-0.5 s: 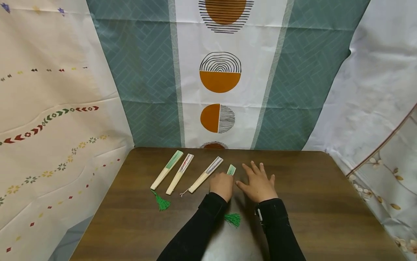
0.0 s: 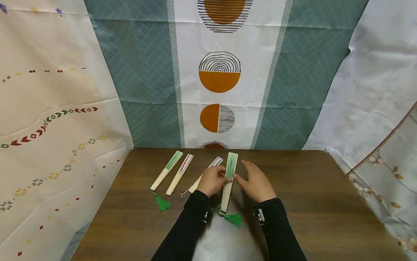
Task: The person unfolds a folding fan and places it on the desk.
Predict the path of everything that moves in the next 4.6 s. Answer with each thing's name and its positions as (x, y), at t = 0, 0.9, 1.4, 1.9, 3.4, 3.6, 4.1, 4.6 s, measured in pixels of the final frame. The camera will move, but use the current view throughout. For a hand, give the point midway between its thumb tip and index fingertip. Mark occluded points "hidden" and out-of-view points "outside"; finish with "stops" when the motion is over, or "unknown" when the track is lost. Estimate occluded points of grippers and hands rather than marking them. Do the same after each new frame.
green folding fan with tassel: (229, 181) (231, 180) (232, 174) (231, 167) (230, 146) (230, 143) (230, 137) (253, 147)
left hand: (228, 177) (226, 176) (222, 172) (215, 167) (200, 157) (199, 156) (197, 154) (219, 157)
right hand: (237, 169) (233, 176) (238, 172) (243, 168) (254, 160) (257, 159) (259, 157) (280, 165)

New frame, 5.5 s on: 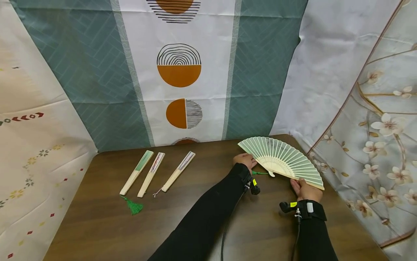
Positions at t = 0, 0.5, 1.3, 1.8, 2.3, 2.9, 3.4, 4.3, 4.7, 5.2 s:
green folding fan with tassel: (279, 159) (275, 161) (275, 160) (273, 160) (272, 162) stops
white folding fan with pink blossoms and cord: (178, 172) (178, 172) (178, 172) (178, 172) (178, 172) (181, 166) (182, 170) (193, 166) (193, 170) (194, 167)
right hand: (299, 176) (296, 177) (303, 178) (306, 184) unknown

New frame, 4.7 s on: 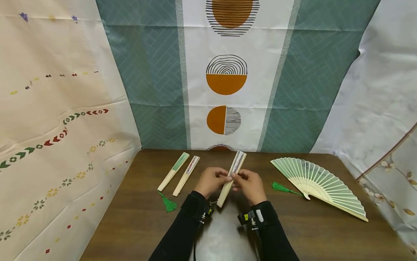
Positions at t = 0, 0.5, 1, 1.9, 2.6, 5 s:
white folding fan with pink blossoms and cord: (232, 178) (232, 174) (233, 162) (233, 149) (232, 143) (295, 216)
left hand: (229, 178) (226, 177) (218, 167) (211, 159) (208, 155) (260, 205)
right hand: (230, 175) (234, 176) (246, 170) (254, 164) (258, 163) unknown

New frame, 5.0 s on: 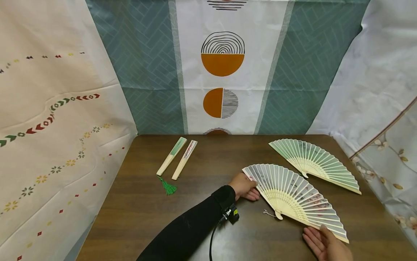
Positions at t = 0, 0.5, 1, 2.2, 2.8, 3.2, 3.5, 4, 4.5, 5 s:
white folding fan with red blossoms: (185, 159) (185, 159) (185, 159) (202, 162) (204, 174) (212, 163) (214, 162) (214, 162) (216, 158) (216, 156)
left hand: (257, 187) (257, 187) (236, 173) (198, 166) (203, 171) (210, 161) (212, 159) (215, 158) (215, 156) (212, 154)

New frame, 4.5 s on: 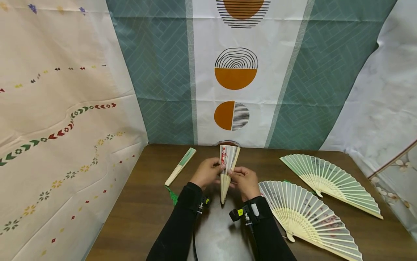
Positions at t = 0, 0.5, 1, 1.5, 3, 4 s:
white folding fan with red blossoms: (227, 172) (227, 169) (227, 165) (229, 161) (229, 149) (227, 137)
left hand: (224, 168) (222, 165) (217, 162) (214, 158) (203, 149) (196, 146)
right hand: (227, 171) (229, 168) (234, 165) (240, 164) (249, 163) (254, 160)

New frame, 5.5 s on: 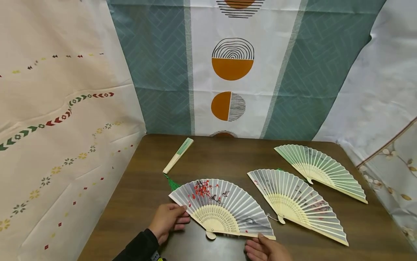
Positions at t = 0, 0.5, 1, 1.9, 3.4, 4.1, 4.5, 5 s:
green folding fan with tassel: (179, 155) (179, 155) (179, 155) (179, 153) (204, 148) (212, 159) (214, 158) (216, 152)
left hand: (186, 209) (186, 212) (174, 183) (174, 161) (199, 156) (211, 160) (210, 161) (207, 158)

